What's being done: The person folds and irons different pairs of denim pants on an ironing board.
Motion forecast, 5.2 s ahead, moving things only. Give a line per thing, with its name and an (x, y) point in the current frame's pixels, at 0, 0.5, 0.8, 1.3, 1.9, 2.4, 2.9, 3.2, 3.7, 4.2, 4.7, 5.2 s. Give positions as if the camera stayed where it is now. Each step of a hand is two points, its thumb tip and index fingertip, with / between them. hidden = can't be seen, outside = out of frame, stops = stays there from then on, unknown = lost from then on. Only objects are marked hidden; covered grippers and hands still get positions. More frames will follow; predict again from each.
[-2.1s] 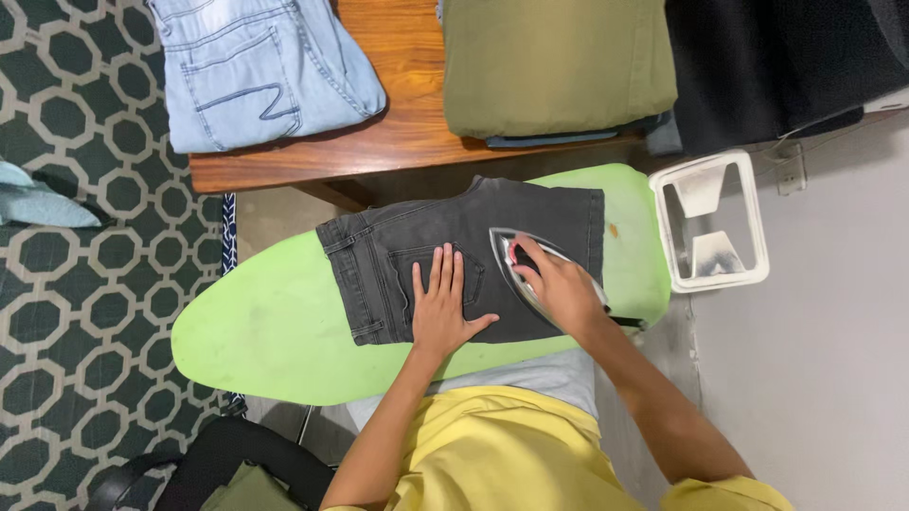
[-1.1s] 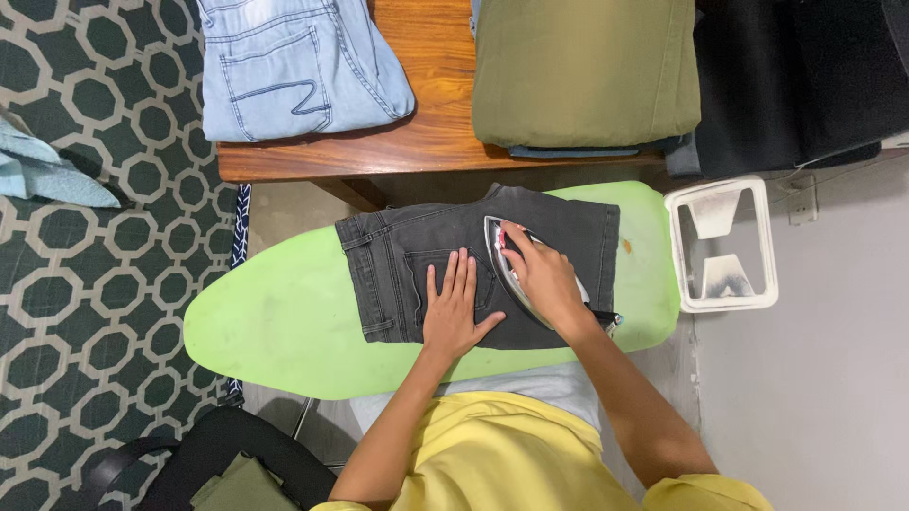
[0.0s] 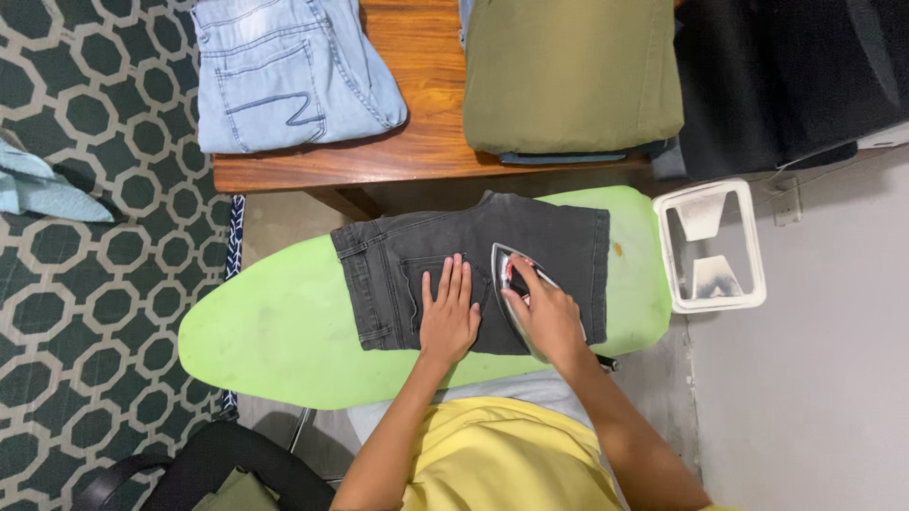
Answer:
black and silver clothes iron: (530, 295) (567, 264) (602, 255) (610, 276) (622, 248) (448, 280) (406, 286) (401, 283) (401, 283) (416, 286) (448, 303) (444, 312)
left hand: (475, 304)/(464, 264) (475, 304)/(464, 264) (476, 303)/(463, 265) (475, 304)/(462, 265) (457, 318)/(446, 284) (366, 314)/(352, 312) (378, 322)/(366, 333) (374, 322)/(364, 333) (374, 324)/(360, 331) (376, 325)/(367, 324) (370, 329)/(361, 323) (367, 332)/(362, 330)
right hand: (510, 287)/(516, 254) (555, 242)/(562, 213) (604, 223)/(619, 197) (617, 247)/(632, 221) (618, 220)/(631, 189) (436, 298)/(427, 266) (399, 313)/(381, 283) (388, 312)/(374, 280) (387, 313)/(373, 282) (404, 308)/(393, 275) (440, 327)/(428, 295) (435, 341)/(419, 308)

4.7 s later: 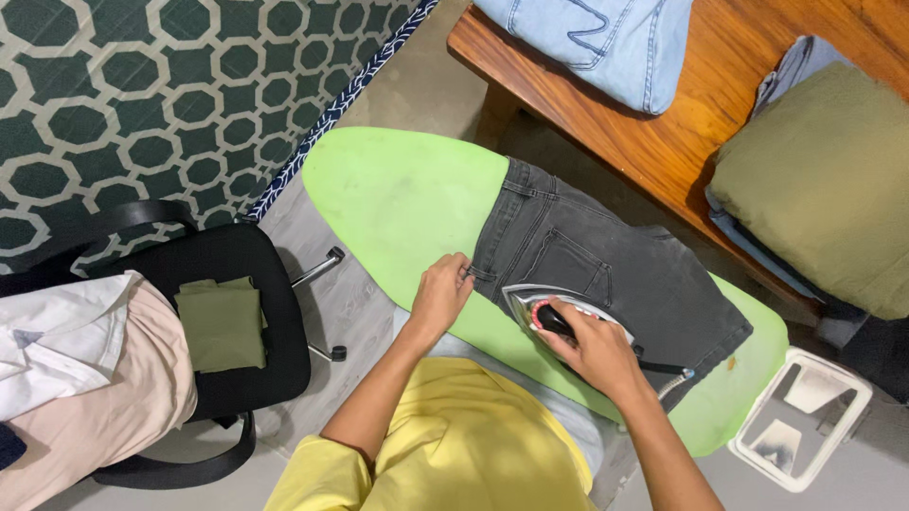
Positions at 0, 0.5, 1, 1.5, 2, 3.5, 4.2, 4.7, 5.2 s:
black and silver clothes iron: (567, 321) (556, 324) (552, 322) (552, 322) (562, 328) (540, 283) (567, 239) stops
left hand: (470, 278)/(466, 268) (465, 278)/(461, 273) (463, 279)/(457, 275) (463, 277)/(456, 273) (466, 279)/(457, 271) (472, 249)/(463, 253) (495, 199)/(482, 205) (492, 201)/(480, 207) (490, 218)/(476, 222)
right hand: (543, 334)/(552, 298) (527, 340)/(535, 301) (522, 339)/(535, 303) (523, 339)/(534, 304) (544, 328)/(560, 295) (518, 269)/(536, 239) (539, 242)/(550, 210) (533, 239)/(543, 208) (533, 239)/(541, 204)

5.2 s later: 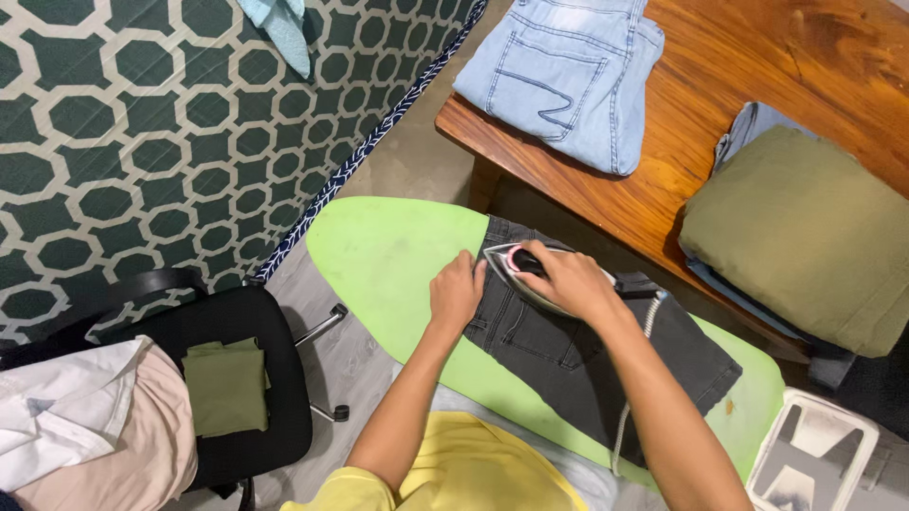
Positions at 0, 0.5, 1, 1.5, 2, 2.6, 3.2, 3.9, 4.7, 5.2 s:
dark gray denim shorts: (598, 332) (598, 332) (598, 332) (598, 332) (598, 332) (598, 332) (590, 358) (610, 394) (558, 392) (597, 353)
black and silver clothes iron: (548, 273) (588, 286) (633, 352) (739, 458) (801, 487) (814, 506) stops
left hand: (481, 262)/(469, 266) (478, 270)/(465, 276) (476, 270)/(461, 274) (541, 334)/(534, 290) (621, 476)/(657, 454) (512, 394)/(542, 363) (537, 286)/(502, 242) (598, 305)/(651, 288) (482, 397)/(489, 360) (530, 344)/(554, 319)
right hand: (521, 277)/(526, 245) (567, 276)/(577, 247) (632, 340)/(653, 320) (792, 454)/(827, 455) (872, 488)/(897, 504) (703, 428)/(732, 408) (654, 322)/(669, 316) outside/(528, 500) (587, 326)/(608, 296) (681, 369)/(695, 351)

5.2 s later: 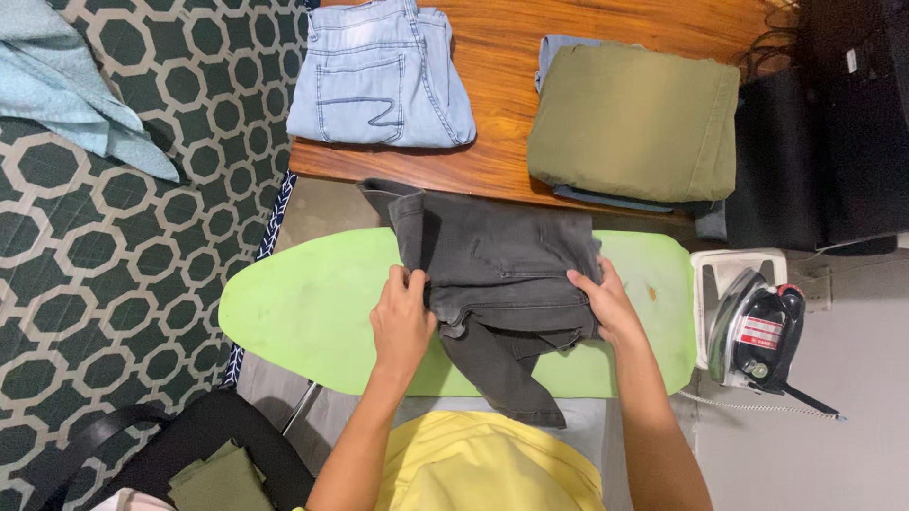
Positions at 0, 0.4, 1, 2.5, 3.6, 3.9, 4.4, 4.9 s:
left hand: (422, 310)/(424, 279) (420, 274)/(422, 245) (455, 255)/(420, 228) (403, 287)/(385, 251) (380, 268)/(363, 245) (384, 264)/(359, 246) (378, 260)/(365, 242) (389, 287)/(357, 271)
right hand: (570, 270)/(582, 251) (582, 247)/(591, 235) (562, 253)/(585, 212) (609, 319)/(627, 290) (615, 304)/(605, 295) (623, 310)/(616, 308) (605, 244)/(617, 238) (594, 257)/(589, 254)

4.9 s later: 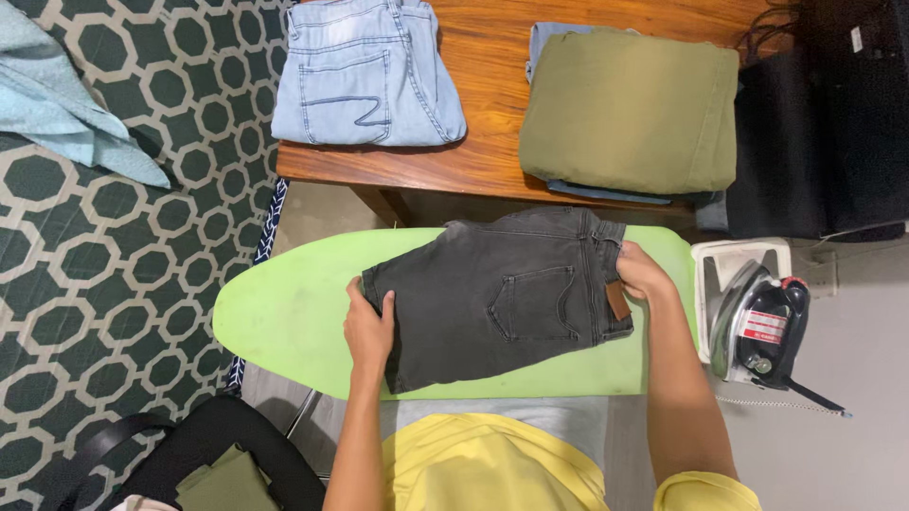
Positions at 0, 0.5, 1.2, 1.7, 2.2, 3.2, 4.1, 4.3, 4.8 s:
dark gray denim shorts: (500, 298) (501, 296) (505, 296) (500, 292) (512, 303) (519, 310) (527, 298) (526, 298) (518, 297)
left hand: (389, 294)/(356, 279) (384, 279)/(359, 258) (381, 258)/(367, 261) (390, 321)/(366, 292) (392, 341)/(387, 311) (392, 354)/(393, 326) (479, 218)/(475, 193) (483, 222)/(474, 202) (450, 300)/(426, 265)
right hand: (599, 254)/(593, 250) (609, 251)/(603, 251) (614, 239)/(645, 226) (610, 332)/(629, 335) (613, 368)/(632, 375) (609, 389)/(628, 390) (652, 235)/(675, 222) (653, 243)/(678, 227) (592, 309)/(609, 280)

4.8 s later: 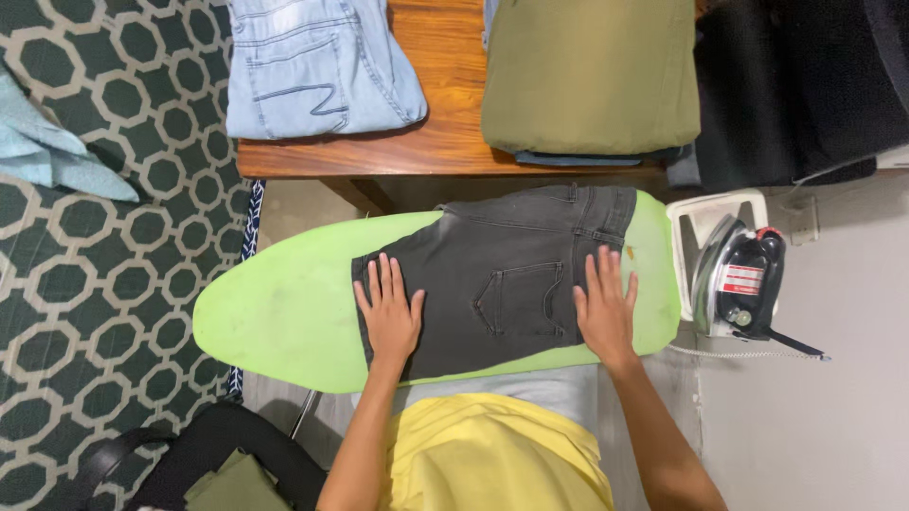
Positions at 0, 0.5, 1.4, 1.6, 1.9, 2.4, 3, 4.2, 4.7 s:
black and silver clothes iron: (739, 278) (739, 278) (739, 278) (724, 274) (535, 257) (482, 247) (454, 244) (503, 243) (524, 267)
left hand: (428, 292)/(401, 259) (388, 257)/(371, 247) (430, 281)/(409, 249) (428, 282)/(401, 249) (426, 281)/(404, 249) (404, 289)/(381, 259) (401, 291)/(372, 261) (390, 253)/(378, 251) (435, 222)/(422, 221)
right hand: (573, 287)/(586, 256) (563, 306)/(560, 289) (755, 251)/(793, 255) (719, 256)/(757, 252) (519, 258)/(530, 220) (458, 259)/(464, 227) (434, 260)/(438, 233) (495, 229)/(511, 199) (518, 256)/(534, 227)

